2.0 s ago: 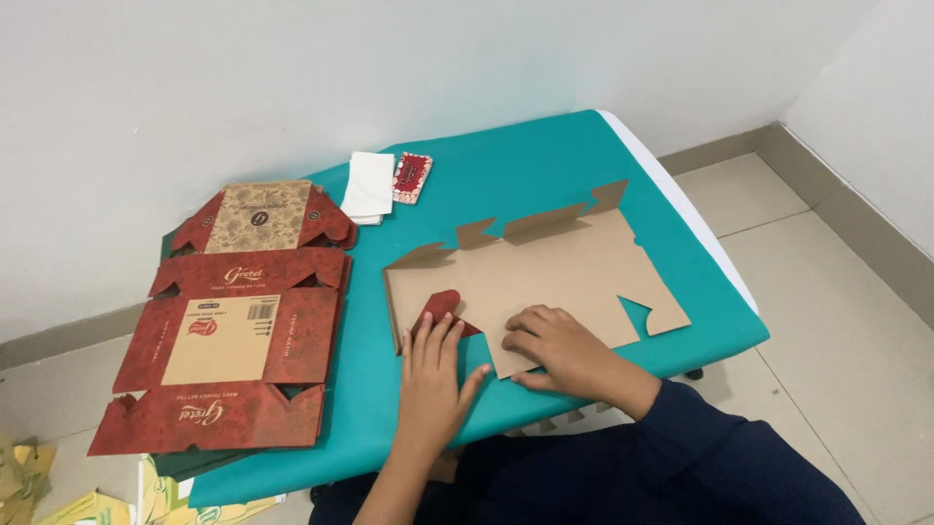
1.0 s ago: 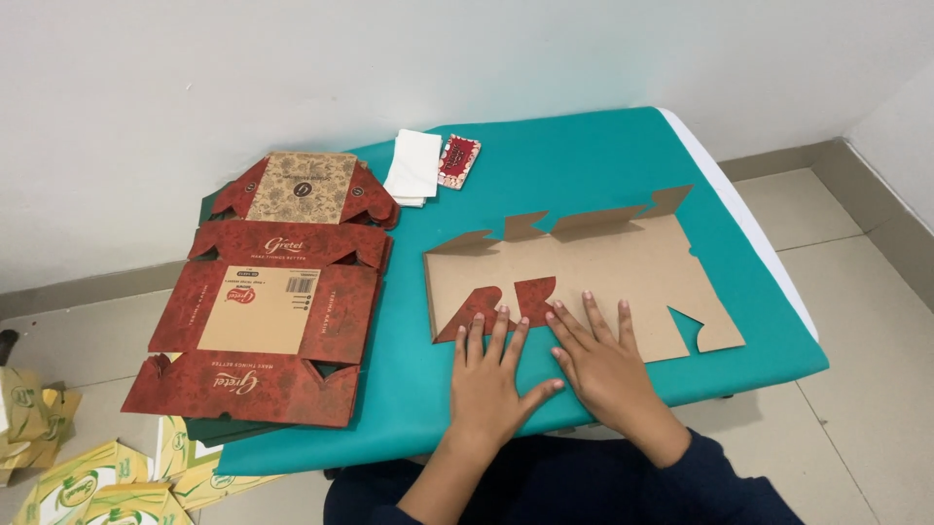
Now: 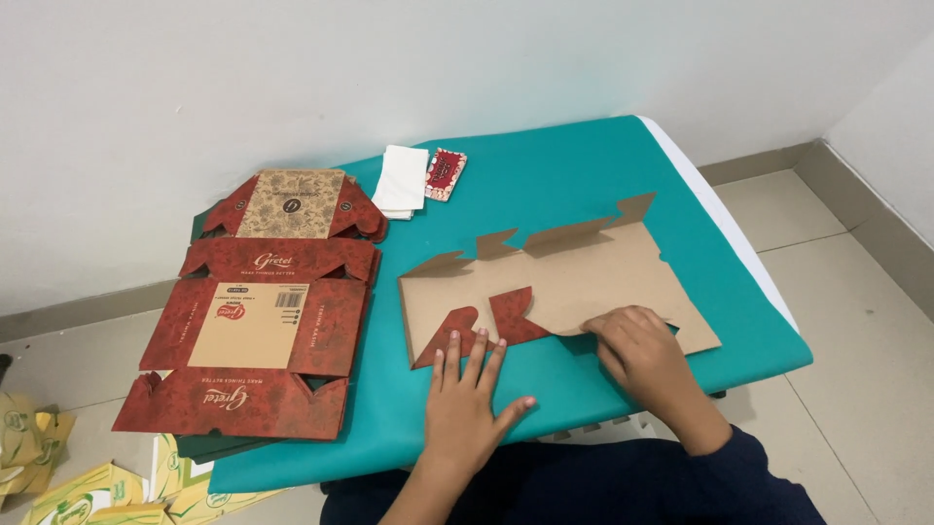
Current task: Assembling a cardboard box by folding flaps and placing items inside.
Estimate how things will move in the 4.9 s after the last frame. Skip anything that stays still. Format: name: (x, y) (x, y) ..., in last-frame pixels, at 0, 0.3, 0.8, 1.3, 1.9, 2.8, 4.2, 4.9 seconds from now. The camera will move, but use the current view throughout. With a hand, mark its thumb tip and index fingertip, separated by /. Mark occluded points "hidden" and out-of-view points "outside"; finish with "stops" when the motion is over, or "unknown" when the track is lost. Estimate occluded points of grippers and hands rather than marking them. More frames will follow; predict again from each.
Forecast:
left hand: (534, 400)/(502, 338) (525, 406)/(493, 348) (608, 413)/(557, 327) (610, 423)/(556, 329) (605, 437)/(559, 331) (626, 448)/(606, 345) (688, 424)/(639, 324) (681, 428)/(636, 321)
right hand: (599, 336)/(586, 329) (564, 313)/(559, 279) (565, 357)/(557, 319) (588, 359)/(589, 321) (542, 315)/(540, 316) (665, 310)/(646, 304) (647, 345)/(642, 314) (642, 338)/(652, 296)

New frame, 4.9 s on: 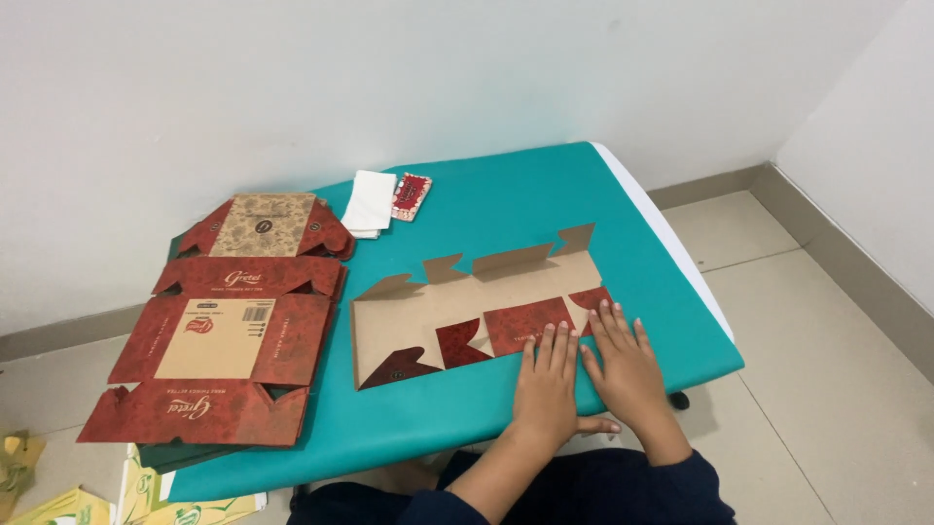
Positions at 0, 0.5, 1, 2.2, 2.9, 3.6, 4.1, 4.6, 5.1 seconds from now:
red and brown cardboard box: (485, 306) (486, 307) (481, 310) (464, 299) (462, 305) (454, 306) (453, 303) (457, 315) (456, 311)
left hand: (619, 433)/(575, 332) (427, 407)/(426, 398) (376, 389)/(349, 360) (503, 335)/(508, 319) (509, 335)/(516, 317) (509, 334)/(513, 317) (489, 324)/(485, 291) (469, 399)/(463, 386) (449, 364)/(446, 357)
right hand: (582, 349)/(592, 310) (580, 350)/(613, 304) (580, 346)/(617, 299) (561, 323)/(552, 317) (560, 313)/(555, 312) (541, 323)/(531, 314) (527, 329)/(521, 311) stops

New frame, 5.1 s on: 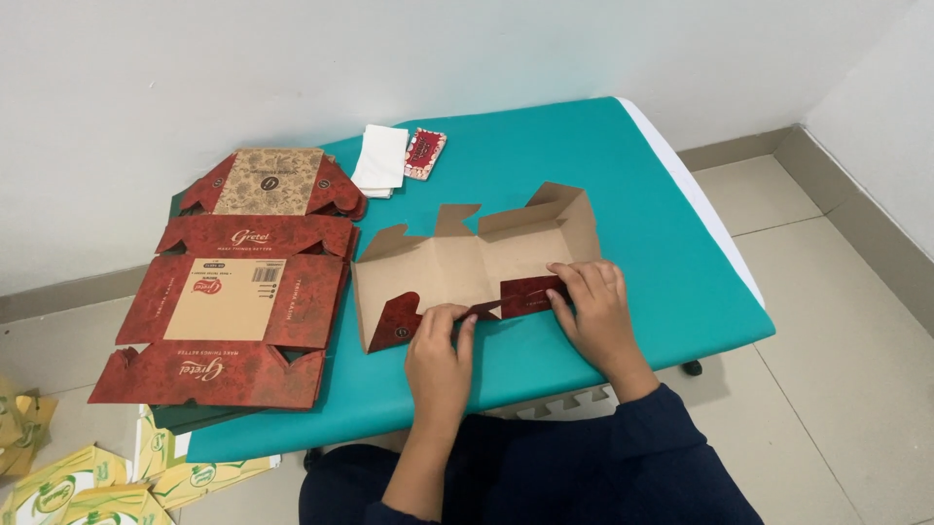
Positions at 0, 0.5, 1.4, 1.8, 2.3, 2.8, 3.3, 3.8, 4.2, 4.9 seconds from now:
red and brown cardboard box: (479, 267) (487, 255) (493, 252) (487, 255) (494, 252) (503, 245) (483, 245) (513, 220) stops
left hand: (471, 321)/(468, 313) (503, 291)/(504, 285) (519, 290)/(522, 276) (521, 293)/(528, 287) (529, 295)/(524, 295) (480, 288)/(467, 251) (488, 317)/(491, 270) (474, 270)/(475, 257) (473, 268)/(476, 252) (481, 273)/(481, 258)
right hand: (549, 290)/(550, 268) (547, 297)/(546, 278) (548, 296)/(548, 285) (544, 296)/(542, 290) (560, 287)/(554, 276) (585, 260)/(581, 256) (538, 292)/(516, 249) (518, 263)/(513, 250) (531, 254)/(531, 245) (524, 259)/(522, 246)

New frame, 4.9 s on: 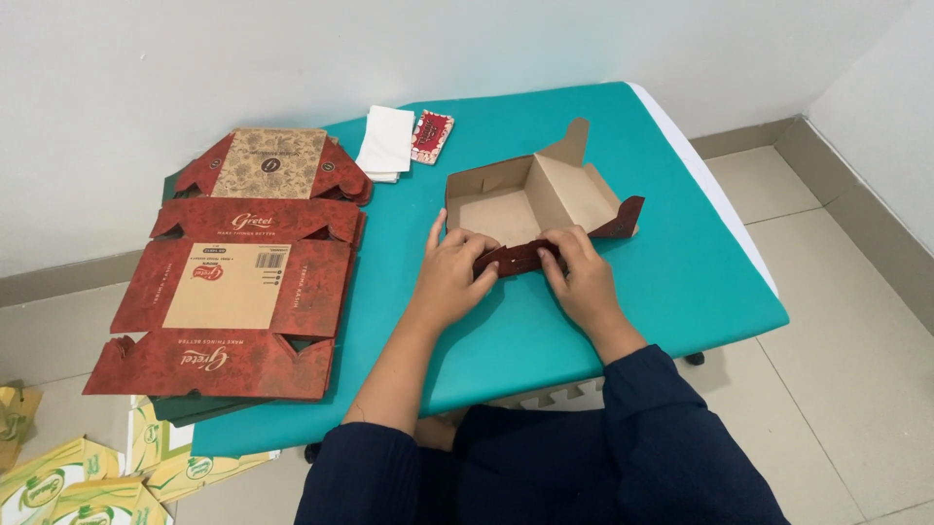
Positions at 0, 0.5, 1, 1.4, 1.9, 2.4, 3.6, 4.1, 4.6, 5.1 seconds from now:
red and brown cardboard box: (534, 213) (529, 211) (528, 212) (524, 214) (526, 214) (523, 213) (502, 250) (492, 247) (490, 235) (475, 261)
left hand: (497, 264)/(498, 249) (493, 264)/(495, 250) (495, 266)/(496, 255) (489, 256)/(477, 255) (487, 252)/(483, 254) (500, 258)/(495, 257) (451, 232)/(443, 207) (438, 232)/(435, 208) (409, 208)/(430, 203) (419, 249)/(412, 261)
right hand: (541, 250)/(540, 237) (548, 250)/(525, 241) (536, 256)/(516, 241) (527, 263)/(517, 243) (533, 259)/(517, 244) (537, 261)/(518, 248) (566, 236)/(553, 248) (551, 172)/(539, 181) (564, 145)/(525, 162) (497, 145)/(495, 144)

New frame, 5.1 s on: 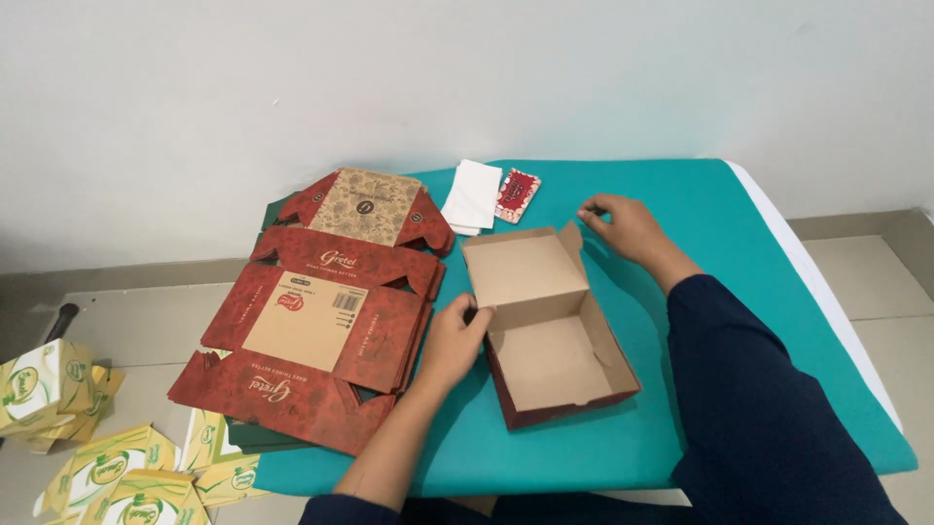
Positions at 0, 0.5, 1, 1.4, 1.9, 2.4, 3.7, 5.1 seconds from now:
red and brown cardboard box: (549, 332) (534, 340) (535, 335) (533, 335) (529, 332) (536, 335) (533, 330) (536, 355)
white paper napkin: (473, 194) (473, 194) (488, 162) (535, 131) (508, 389) (524, 394) stops
small red patterned card: (517, 193) (517, 193) (517, 193) (517, 193) (517, 193) (517, 193) (510, 363) (523, 392)
left hand: (493, 311)/(484, 321) (485, 313)/(477, 322) (480, 308)/(483, 313) (475, 303)/(478, 319) (476, 305)/(480, 315) (478, 304)/(483, 314) (479, 307)/(481, 319) (473, 347)/(465, 289)
right hand: (584, 215)/(581, 213) (489, 221)/(480, 212) (510, 140)/(503, 131) (571, 114)/(570, 115) (506, 373)/(524, 382) (583, 181)/(585, 210) (535, 373)/(529, 357) (602, 346)/(587, 278)

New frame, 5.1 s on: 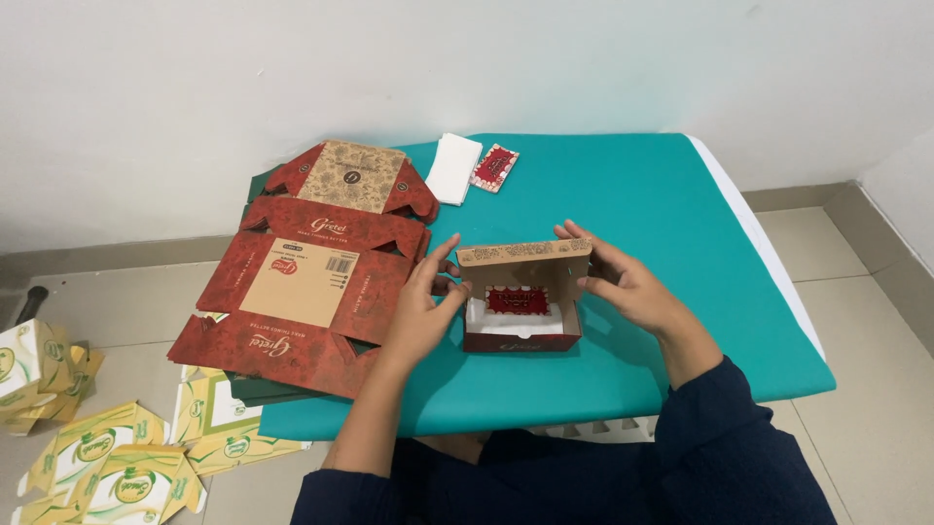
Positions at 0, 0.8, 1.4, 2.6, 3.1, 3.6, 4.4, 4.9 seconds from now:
left hand: (466, 290)/(457, 239) (462, 281)/(457, 238) (456, 263)/(453, 238) (462, 317)/(463, 269) (463, 317)/(450, 276) (473, 346)/(472, 286) (475, 341)/(490, 316) (478, 345)/(467, 302)
right hand: (581, 286)/(567, 225) (581, 295)/(566, 240) (582, 293)/(566, 238) (585, 311)/(566, 256) (589, 327)/(571, 269) (586, 345)/(571, 284) (572, 341)/(555, 318) (562, 362)/(563, 325)

